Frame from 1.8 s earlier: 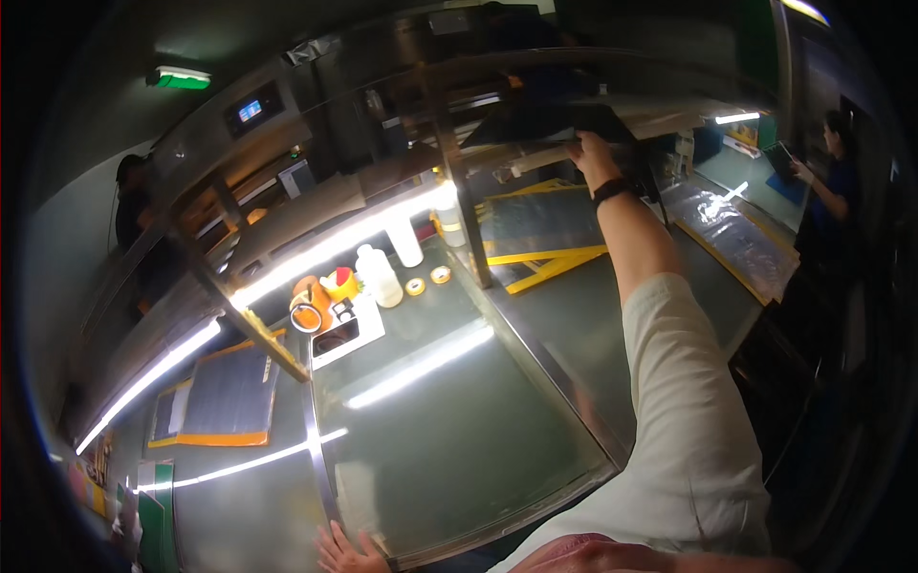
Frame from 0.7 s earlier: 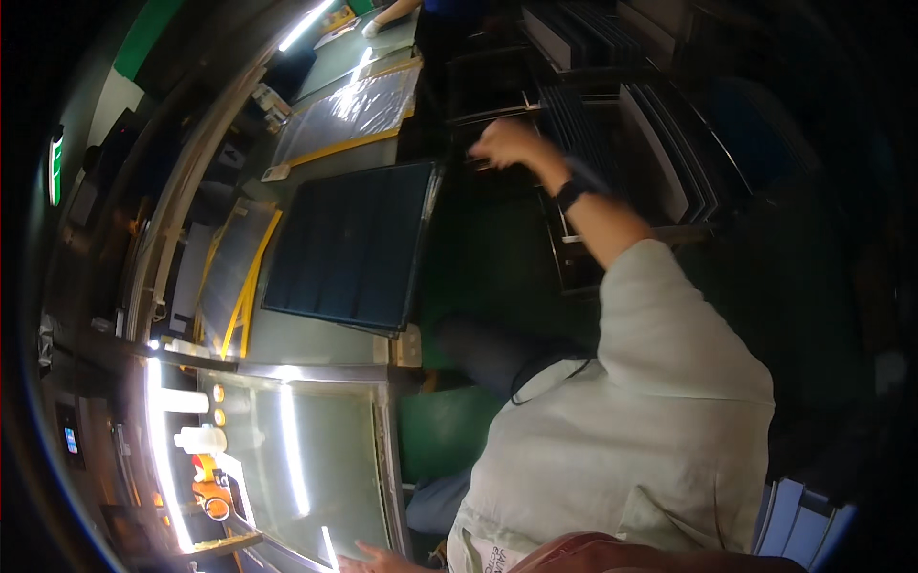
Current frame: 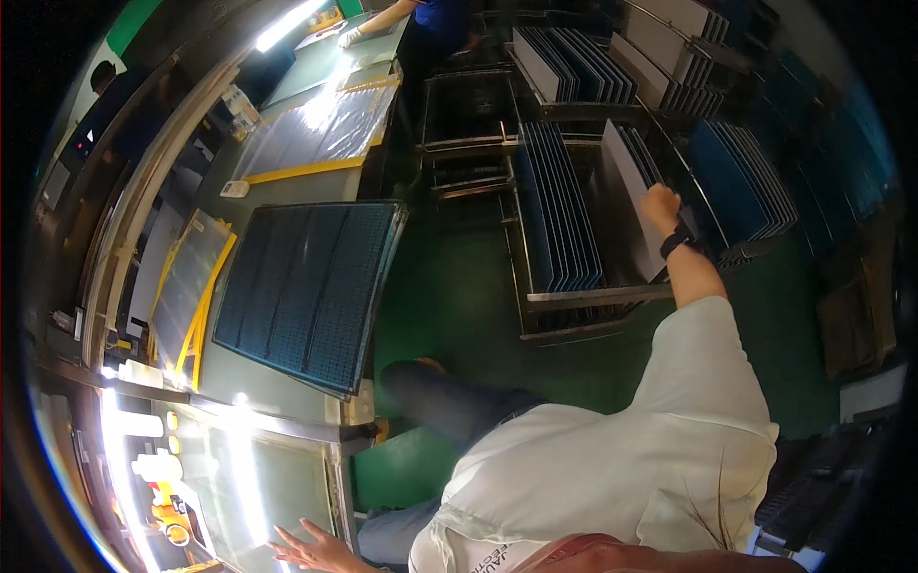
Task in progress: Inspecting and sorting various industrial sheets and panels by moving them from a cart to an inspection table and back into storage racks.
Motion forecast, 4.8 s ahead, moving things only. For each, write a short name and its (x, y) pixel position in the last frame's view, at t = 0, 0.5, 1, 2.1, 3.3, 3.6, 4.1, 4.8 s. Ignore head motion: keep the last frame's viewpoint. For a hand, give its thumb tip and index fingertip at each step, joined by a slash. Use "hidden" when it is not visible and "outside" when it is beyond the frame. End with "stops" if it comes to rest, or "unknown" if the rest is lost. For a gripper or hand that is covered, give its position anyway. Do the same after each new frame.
transparent film with black grid pattern: (308, 291) (308, 291) (308, 291) (308, 291) (308, 291) (308, 291) (281, 297) (296, 409)
blue panel with pale back: (631, 201) (637, 53) (261, 511) (276, 543) (295, 497) (295, 490) (298, 516) (298, 516)
left hand: (304, 521)/(283, 527) (269, 523)/(248, 525) (319, 570)/(305, 537) outside (342, 551)/(310, 548) (341, 553)/(309, 548) (328, 367)/(292, 358) (212, 490)/(236, 457)
right hand: (641, 195)/(651, 195) (747, 68)/(749, 47) (322, 492)/(291, 502) (269, 383)/(252, 368) (362, 399)/(342, 371) (368, 385)/(358, 372) (308, 279)/(312, 279) (326, 296)/(322, 293)

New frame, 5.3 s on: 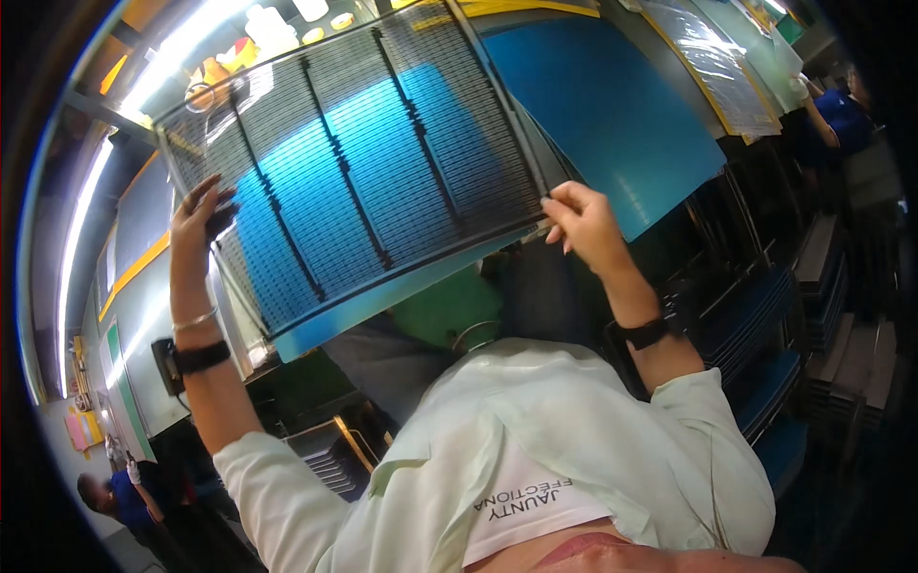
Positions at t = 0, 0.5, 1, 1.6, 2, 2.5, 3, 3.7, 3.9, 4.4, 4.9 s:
transparent film with black grid pattern: (351, 179) (349, 211) (370, 214) (380, 207) (378, 208) (381, 206) stops
left hand: (216, 187)/(223, 176) (224, 229)/(232, 218) (238, 204)/(233, 200) (249, 195)/(244, 191) (246, 195)/(240, 189) (245, 193)/(245, 186) (242, 199)/(244, 191) (243, 203)/(243, 196) (252, 198)/(237, 194) (258, 195)/(236, 188) (259, 195)/(232, 193)
right hand: (549, 204)/(551, 206) (532, 220)/(539, 225) (538, 223)/(547, 229) (546, 221)/(556, 228) (545, 221)/(555, 228) (546, 221)/(556, 228) (548, 223)/(558, 229) (552, 224)/(561, 231) (537, 217)/(520, 173) (446, 81)/(437, 65) (443, 79)/(437, 61)

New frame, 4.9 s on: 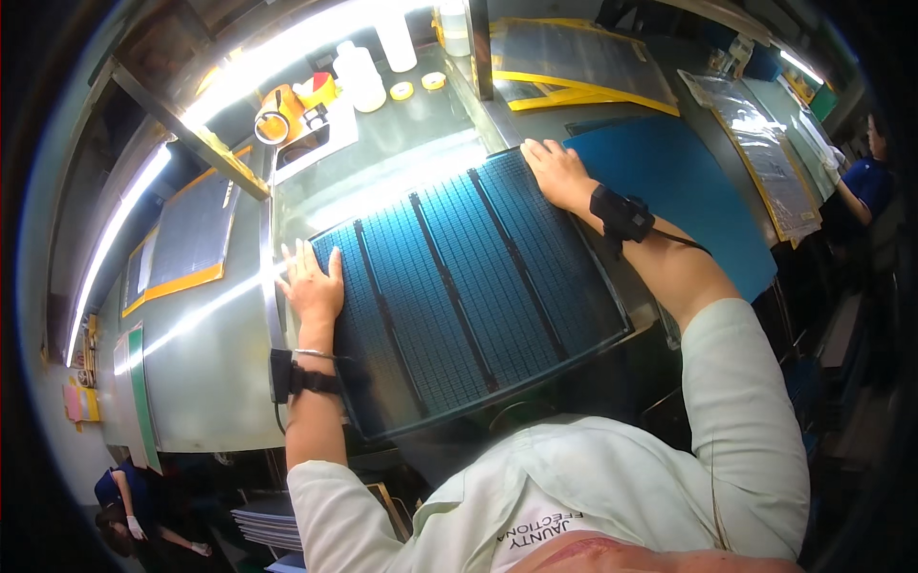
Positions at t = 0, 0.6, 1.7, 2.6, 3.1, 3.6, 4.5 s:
transparent film with black grid pattern: (456, 289) (457, 297) (486, 321) outside hidden hidden hidden
blue panel with pale back: (456, 292) (456, 299) (482, 319) outside hidden hidden hidden
blue panel: (681, 193) (681, 193) (681, 193) (681, 193) (663, 219) (703, 287) (807, 512)
left hand: (335, 254)/(302, 243) (329, 250)/(302, 238) (336, 443)/(346, 435) (472, 353)/(444, 323) (586, 383)/(583, 367) (578, 376)/(583, 374) unknown
right hand: (537, 169)/(531, 148) (634, 341)/(620, 313) (632, 379)/(613, 351) outside (750, 241)/(764, 248) (761, 343)/(748, 333) (787, 554)/(784, 554)

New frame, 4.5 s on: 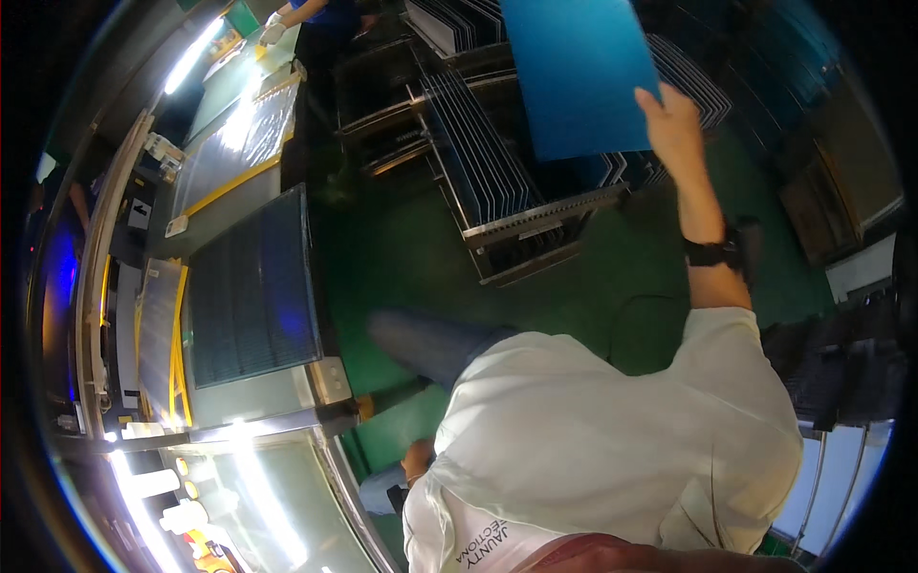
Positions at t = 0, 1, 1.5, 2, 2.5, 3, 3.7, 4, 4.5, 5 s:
blue panel: (581, 69) (521, 96) (519, 88) (509, 93) (552, 131) (543, 129) (543, 129) hidden hidden hidden
blue panel: hidden hidden hidden hidden hidden hidden hidden (563, 94) (410, 9) (164, 377)
right hand: (639, 90)/(642, 92) (557, 109)/(565, 110) (548, 111)/(554, 111) (542, 108)/(542, 108) (554, 83)/(560, 86) (574, 126)/(576, 117) (567, 124)/(571, 121) (581, 56)/(591, 54) outside (204, 253)/(183, 252)

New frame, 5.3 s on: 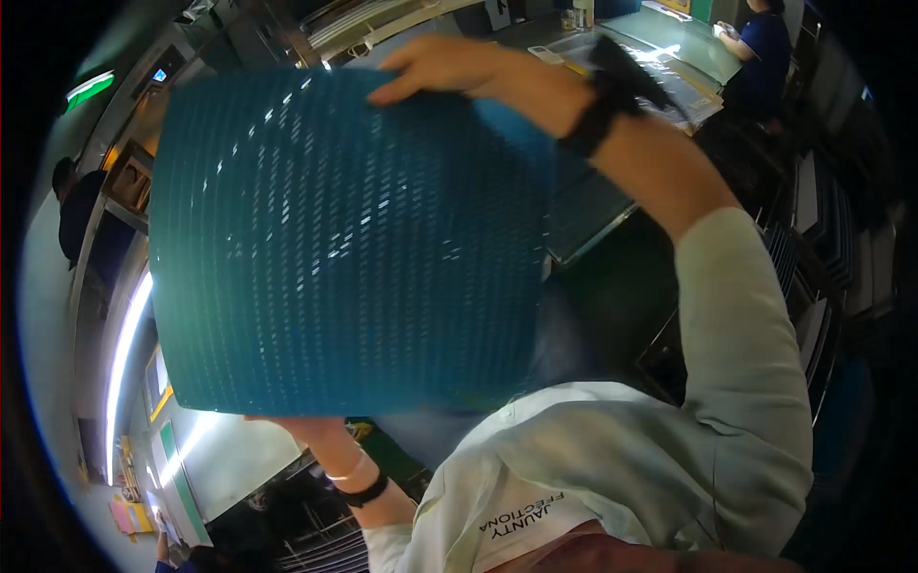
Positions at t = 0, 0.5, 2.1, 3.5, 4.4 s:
transparent film with black grid pattern: (585, 208) (585, 208) (449, 255) (371, 311) (364, 307)
blue panel: (344, 244) (368, 298) (370, 312) stops
left hand: (245, 416)/(258, 349) (366, 380)/(374, 365) (281, 276)/(324, 248) (271, 331)/(275, 329) (262, 328)/(266, 323)
right hand: (371, 105)/(378, 100) (491, 228)/(501, 194) (545, 260)/(536, 237) (509, 305)/(519, 305) (507, 307)/(519, 307)

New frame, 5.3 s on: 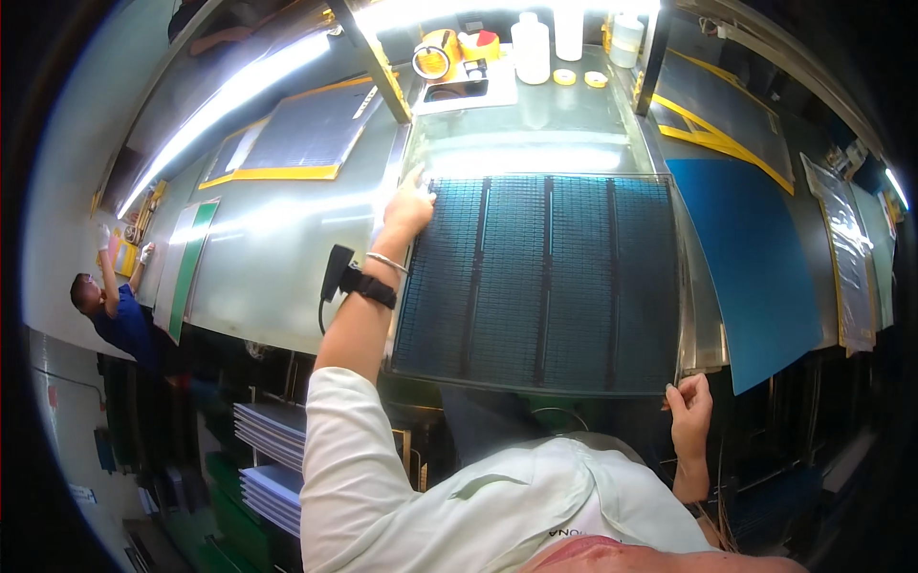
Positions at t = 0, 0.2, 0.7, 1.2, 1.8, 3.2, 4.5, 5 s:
transparent film with black grid pattern: (542, 282) (542, 282) (545, 281) (543, 287) (533, 281) (676, 291) hidden hidden
blue panel: (539, 284) (539, 284) (539, 284) (539, 284) (539, 284) (650, 277) hidden hidden
left hand: (429, 198)/(415, 170) (430, 194)/(431, 173) (449, 189)/(438, 182) (446, 202)/(427, 178) (450, 198)/(420, 177) (348, 289)/(378, 274) (587, 335)/(584, 295) (595, 349)/(596, 321)
right hand: (670, 387)/(680, 393) (670, 387)/(680, 393) (671, 391)/(685, 384) (654, 215)/(650, 192) (679, 361)/(671, 330) (694, 454)/(695, 416) (774, 329)/(786, 302) (763, 361)/(746, 371)

